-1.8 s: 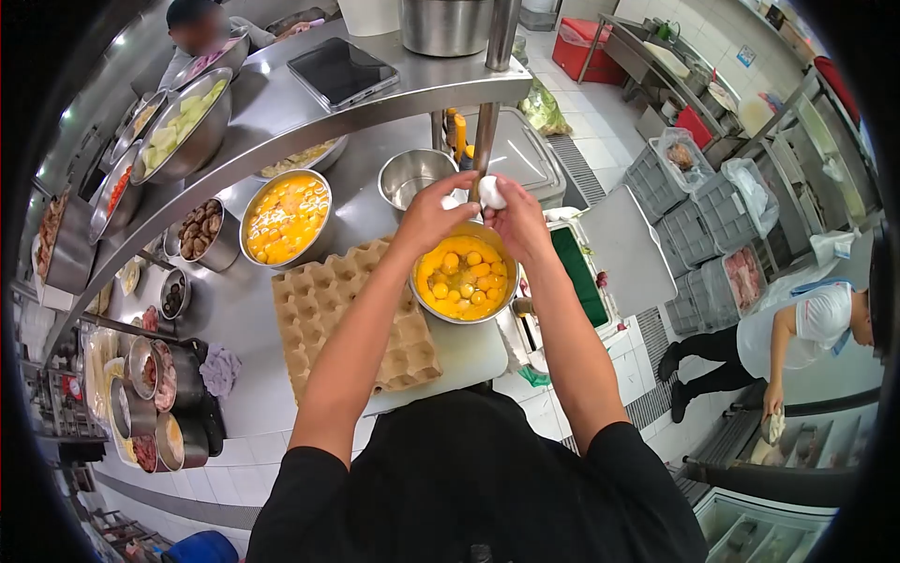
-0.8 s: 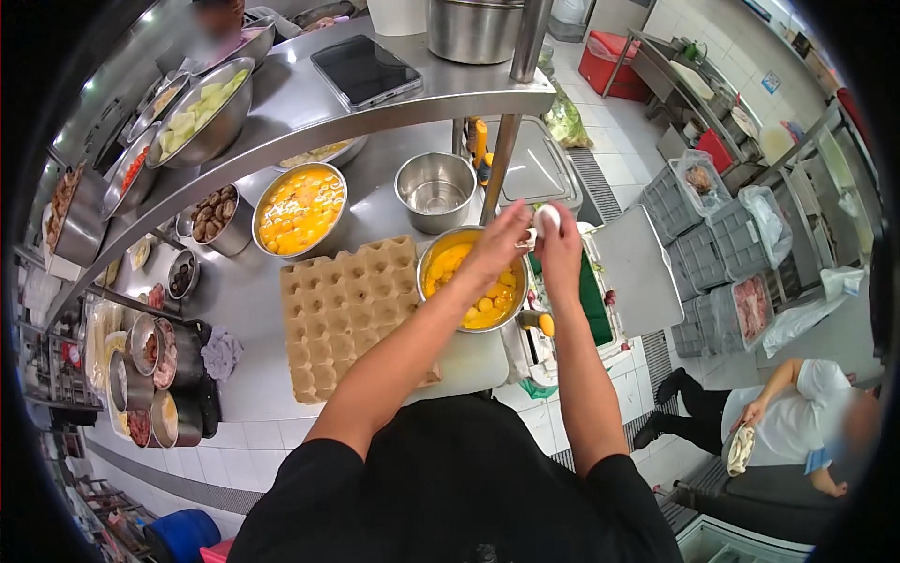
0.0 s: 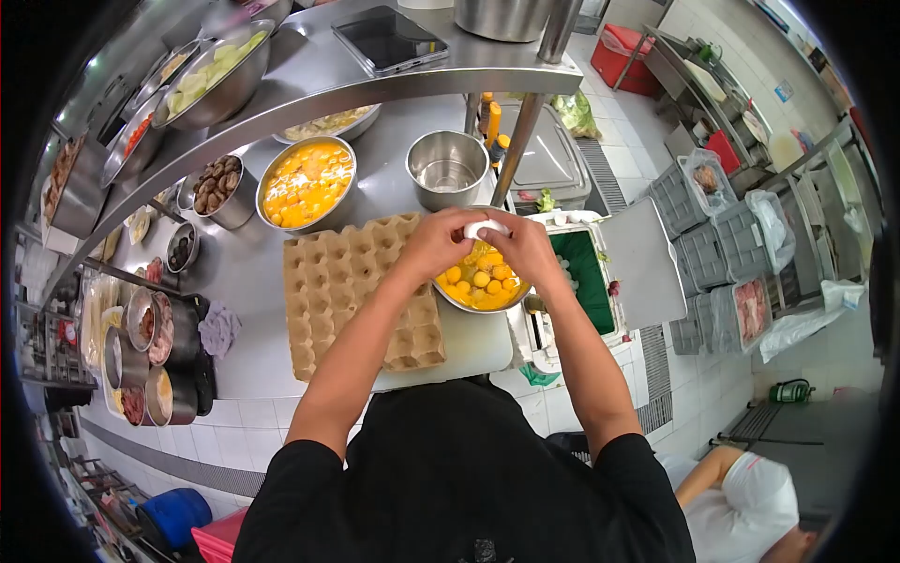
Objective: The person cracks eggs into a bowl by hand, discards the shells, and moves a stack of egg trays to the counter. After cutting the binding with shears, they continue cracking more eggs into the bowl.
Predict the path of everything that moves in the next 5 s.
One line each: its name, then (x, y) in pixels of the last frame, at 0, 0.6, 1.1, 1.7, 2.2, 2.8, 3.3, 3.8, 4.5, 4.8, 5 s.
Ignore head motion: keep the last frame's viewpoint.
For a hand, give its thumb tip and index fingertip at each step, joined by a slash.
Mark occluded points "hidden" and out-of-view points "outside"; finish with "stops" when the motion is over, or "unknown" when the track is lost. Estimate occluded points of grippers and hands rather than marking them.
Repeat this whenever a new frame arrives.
left hand: (469, 242)/(483, 215) (413, 252)/(412, 258) (223, 396)/(239, 394) (279, 437)/(288, 439) (290, 505)/(292, 503) (227, 506)/(228, 501) (188, 478)/(190, 474) (159, 455)/(161, 452) (155, 437)/(158, 436) (159, 417)/(165, 417) (161, 392)/(168, 391)
right hand: (485, 230)/(485, 215) (624, 249)/(616, 250) (461, 233)/(454, 219) (262, 456)/(255, 448) (239, 492)/(236, 482) (211, 508)/(213, 495) (174, 479)/(176, 470) (149, 467)/(153, 459) (176, 434)/(182, 432) (188, 408)/(196, 408) (200, 378)/(209, 378)

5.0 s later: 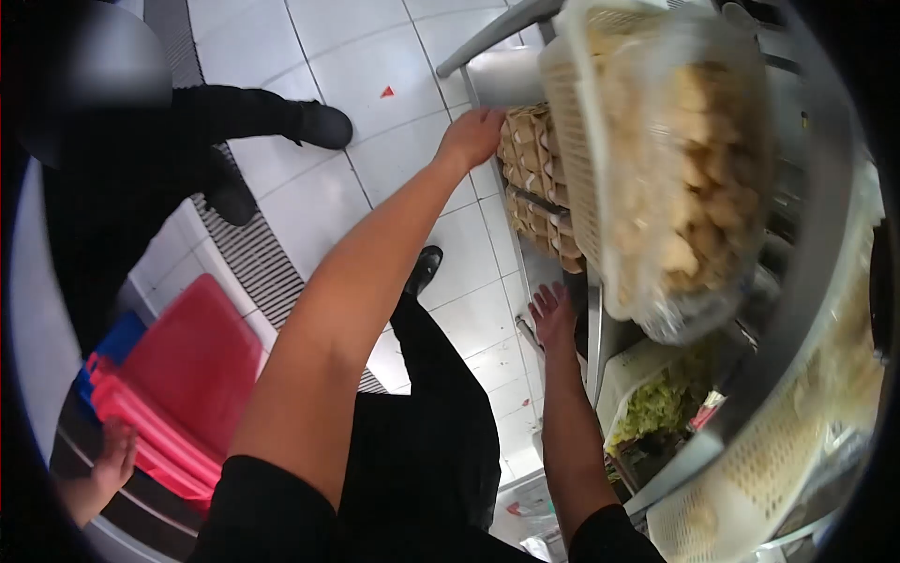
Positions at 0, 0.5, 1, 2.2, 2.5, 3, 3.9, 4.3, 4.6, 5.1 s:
stack of filled egg trays: (539, 183) (564, 196) (567, 199) (371, 436) (418, 492) outside (637, 532) (654, 529) stops
cardboard egg tray cover: (557, 176) (582, 180) (596, 186) (373, 468) (433, 523) outside (640, 539) (656, 534) stops
black binding strap: (536, 200) (536, 229) (580, 151) (422, 556) outside outside (650, 558) (664, 557) stops
left hand: (508, 115)/(496, 118) (499, 140)/(503, 141) (511, 130)/(500, 141) (185, 452)/(222, 425) outside/(328, 549) outside (650, 555)/(644, 551) (670, 544)/(668, 538) (661, 547)/(661, 537) (648, 560)/(648, 550)

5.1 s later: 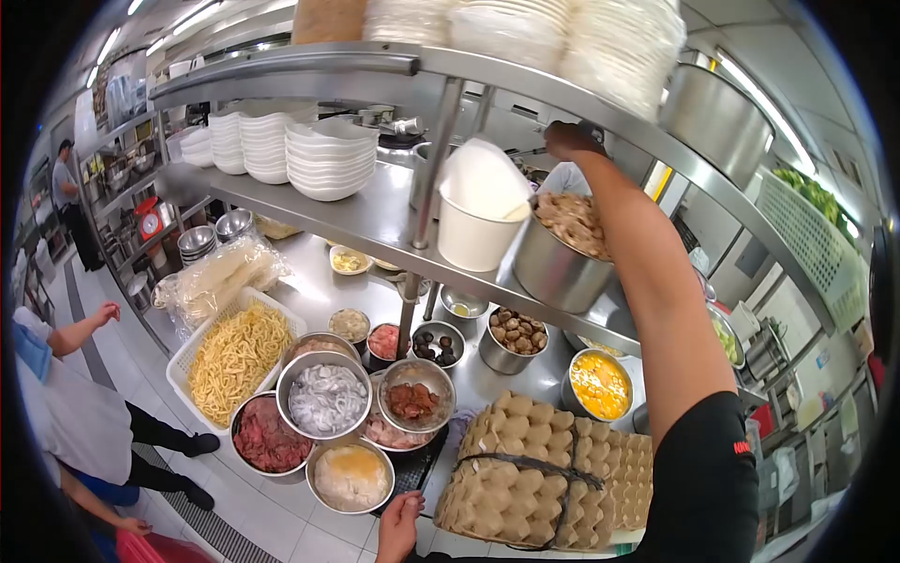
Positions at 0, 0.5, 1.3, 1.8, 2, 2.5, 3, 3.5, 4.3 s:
black binding strap: (568, 474) (568, 474) (568, 474) (568, 474) (568, 474) (574, 476) (573, 469) (570, 470) (546, 496)
black-handled kitchen shears: (534, 149) (508, 131) (661, 223) (630, 478) (673, 485) (622, 525) (615, 493) (615, 476) (565, 157)
left hand: (411, 498)/(420, 494) (405, 490)/(413, 489) (488, 447)/(494, 424) (647, 452)/(655, 455) (606, 475)/(607, 461) (580, 483)/(582, 472) (588, 476)/(587, 467) (575, 474)/(583, 463) (561, 502)/(563, 490)
right hand: (551, 144)/(548, 136) (499, 139)/(499, 145) (705, 254)/(695, 240) (621, 523)/(621, 481) (661, 513)/(643, 488) (643, 533)/(600, 548) (633, 496)/(593, 520) (632, 475)/(602, 504) (573, 190)/(580, 166)

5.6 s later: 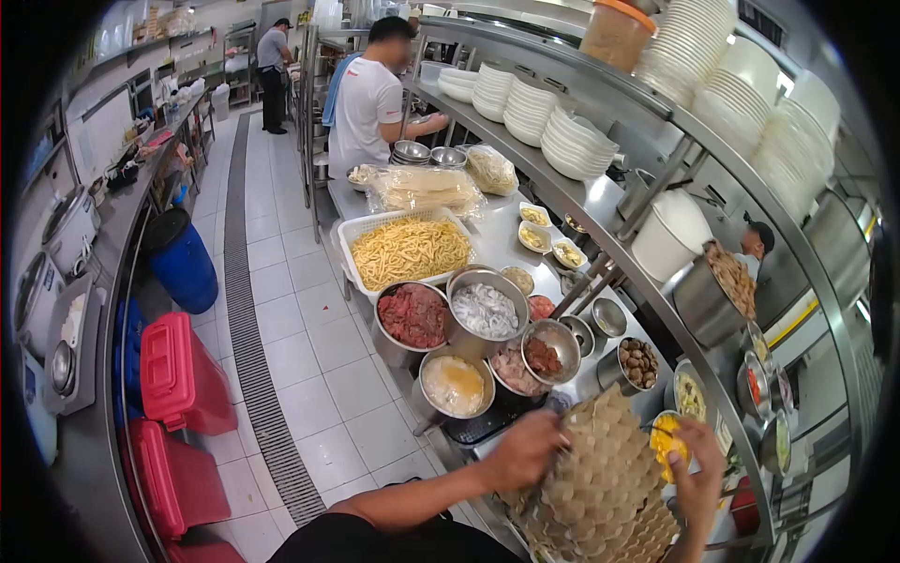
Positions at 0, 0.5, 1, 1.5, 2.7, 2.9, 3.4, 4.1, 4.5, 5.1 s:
black binding strap: (554, 453) (463, 516) (213, 449) (154, 494) outside outside outside (694, 497) (709, 527) (709, 527)
gray trash bin lid: hidden hidden hidden hidden (700, 540) (700, 540) (700, 540) (691, 522) (729, 518) (712, 526)
left hand: (548, 448)/(563, 440) (441, 459)/(457, 451) unknown
right hand: (667, 457)/(676, 433) (563, 529)/(583, 500) (563, 525)/(584, 500) outside/(278, 526) outside unknown

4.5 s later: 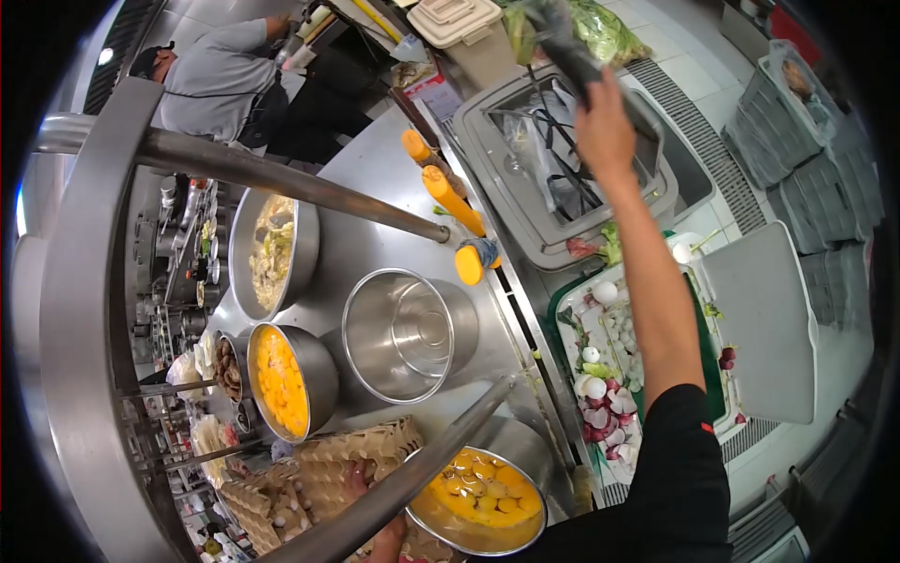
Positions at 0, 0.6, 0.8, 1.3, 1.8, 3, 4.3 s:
gray trash bin lid: (577, 63) (603, 89) (572, 155) stops
left hand: (375, 487)/(365, 472) (376, 489)/(362, 469) (376, 492)/(362, 471) (367, 471)/(350, 453) outside unknown
right hand: (578, 106)/(587, 91) (610, 181)/(613, 167) (627, 217)/(629, 202) (720, 508)/(726, 485) outside unknown

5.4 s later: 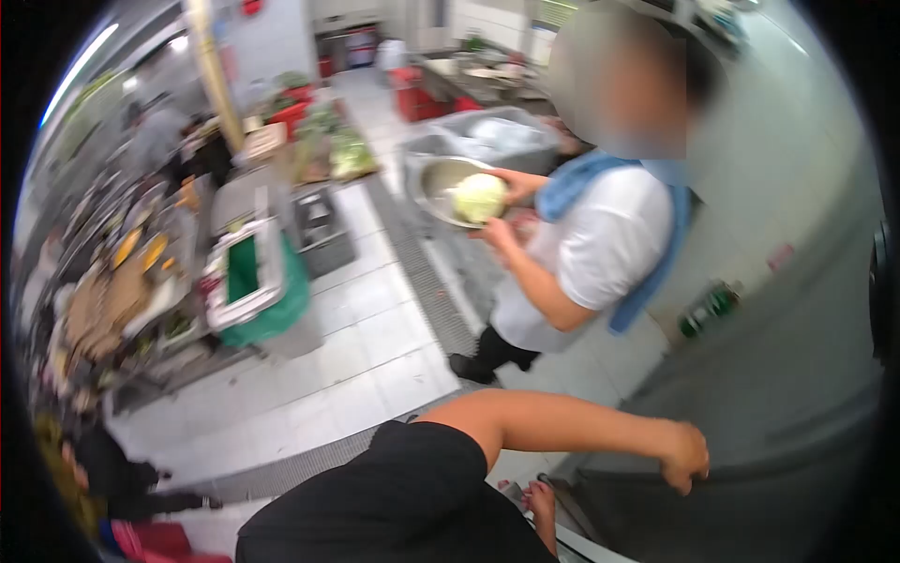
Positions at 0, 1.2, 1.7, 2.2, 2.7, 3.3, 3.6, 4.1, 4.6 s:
cardboard egg tray cover: hidden hidden (84, 310) (84, 310) (84, 310) (87, 310) (89, 310) (128, 280) (136, 287)
steel refrigerator door: (759, 436) hidden hidden hidden hidden hidden hidden (93, 269) (93, 269)
left hand: (681, 490)/(697, 474) (285, 539)/(288, 541) (227, 516)/(233, 517) (202, 496)/(210, 499) (166, 467)/(170, 471) (62, 328)/(61, 329) (67, 320)/(67, 320) (100, 261)/(103, 251) (119, 264)/(125, 255)
right hand: (531, 483)/(527, 484) (355, 453)/(359, 455) (335, 488)/(343, 489) (284, 488)/(292, 488) (198, 386)/(205, 386) (94, 309)/(98, 308) (86, 304)/(91, 296) (105, 304)/(112, 296) (125, 288)/(129, 280)

